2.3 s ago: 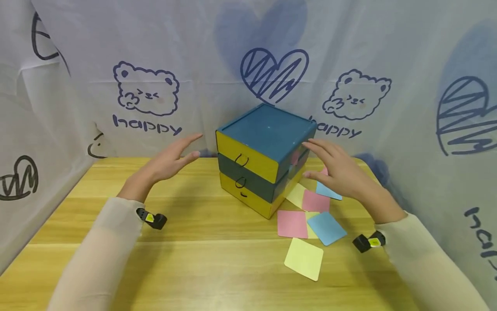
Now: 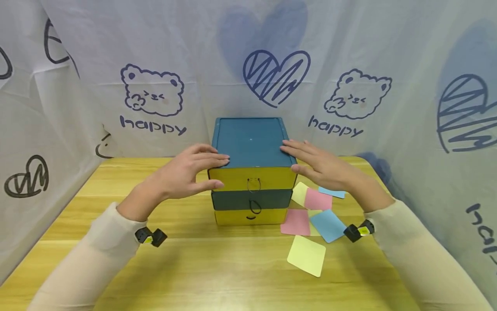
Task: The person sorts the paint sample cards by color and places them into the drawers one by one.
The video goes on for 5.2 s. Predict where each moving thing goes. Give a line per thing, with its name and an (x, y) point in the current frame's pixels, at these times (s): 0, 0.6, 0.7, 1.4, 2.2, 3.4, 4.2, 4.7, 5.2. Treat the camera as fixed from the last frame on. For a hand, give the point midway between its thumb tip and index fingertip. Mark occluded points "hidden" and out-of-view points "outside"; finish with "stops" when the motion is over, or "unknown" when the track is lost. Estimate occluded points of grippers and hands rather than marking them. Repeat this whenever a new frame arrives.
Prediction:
yellow drawer with loop handle: (253, 179) (252, 177) (252, 177) (252, 177) (254, 171) (254, 184) (256, 194) stops
left hand: (226, 172) (227, 147) (228, 147) stops
right hand: (282, 158) (282, 160) (283, 161) (274, 174) (255, 179) (244, 197) (245, 216) (259, 219) (291, 223)

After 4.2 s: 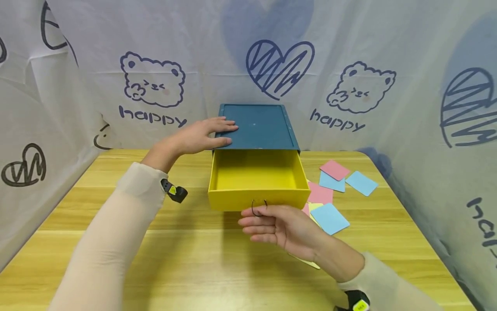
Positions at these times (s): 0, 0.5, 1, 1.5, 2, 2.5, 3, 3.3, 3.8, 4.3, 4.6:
yellow paint sample card: (311, 262) (311, 262) (311, 262) (311, 262) (304, 247) (305, 248) (306, 248) (308, 247) (311, 248) (318, 233) (330, 211)
right hand: (249, 209) (263, 212) (294, 216) (302, 227) (301, 241) (304, 242) (302, 243) (303, 243) (304, 244) (313, 229) (325, 209)

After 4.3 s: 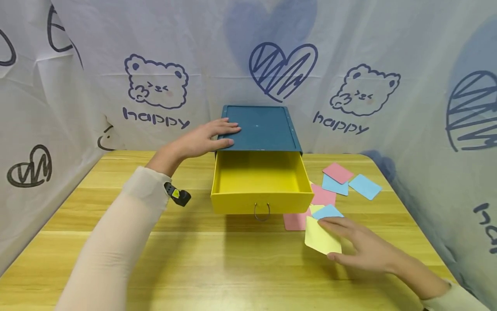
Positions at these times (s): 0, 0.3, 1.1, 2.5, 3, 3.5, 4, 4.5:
yellow paint sample card: (322, 237) (334, 214) (320, 166) (259, 166) (252, 183) stops
right hand: (317, 233) (329, 212) (316, 169) (259, 170) (274, 162) (305, 159) (305, 175) (302, 182)

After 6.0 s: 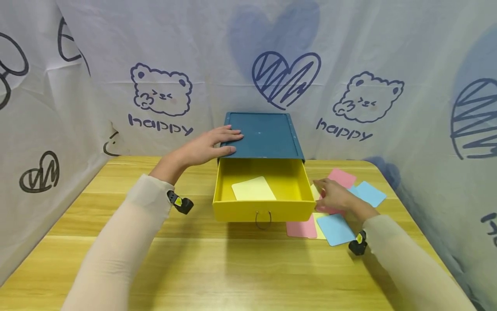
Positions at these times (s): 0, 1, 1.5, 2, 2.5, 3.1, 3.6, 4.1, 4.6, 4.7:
yellow paint sample card: (315, 192) (316, 193) (316, 194) (320, 190) (328, 175) (338, 160) (334, 153) (305, 156) (283, 176) (282, 177)
right hand: (308, 190) (308, 193) (308, 193) (315, 179) (327, 163) (338, 150) (334, 144) (305, 143) (283, 161) (283, 161)

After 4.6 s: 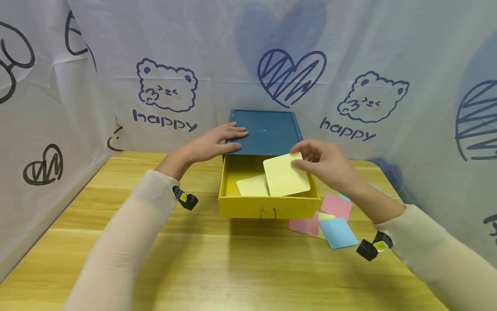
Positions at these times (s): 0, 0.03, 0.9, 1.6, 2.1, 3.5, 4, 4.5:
yellow paint sample card: (287, 175) (286, 175) (282, 190) stops
yellow paint sample card: (323, 222) (323, 222) (323, 222) (323, 222) (324, 225) (336, 217) (351, 197) (356, 184)
right hand: (288, 159) (287, 159) (320, 176) (317, 214) (317, 221) (332, 207) (352, 185) (357, 170)

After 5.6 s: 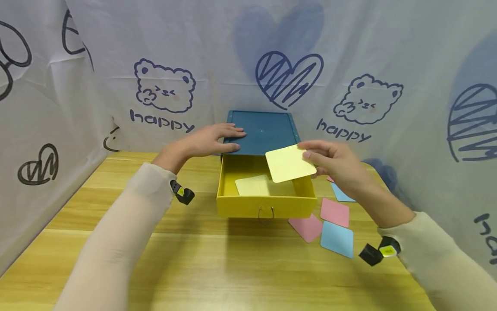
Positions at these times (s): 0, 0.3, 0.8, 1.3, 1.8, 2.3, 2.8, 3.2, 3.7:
yellow drawer with loop handle: (266, 194) (266, 194) (266, 194) (266, 194) (266, 194) (267, 195) (266, 190) (265, 181) (264, 169)
yellow paint sample card: (290, 162) (267, 166) (247, 188) (247, 188) (247, 188) (247, 188) (247, 188) hidden hidden
right hand: (295, 151) (273, 154) (261, 162) (275, 170) (281, 210) (267, 225) (259, 208) (259, 192) (258, 173)

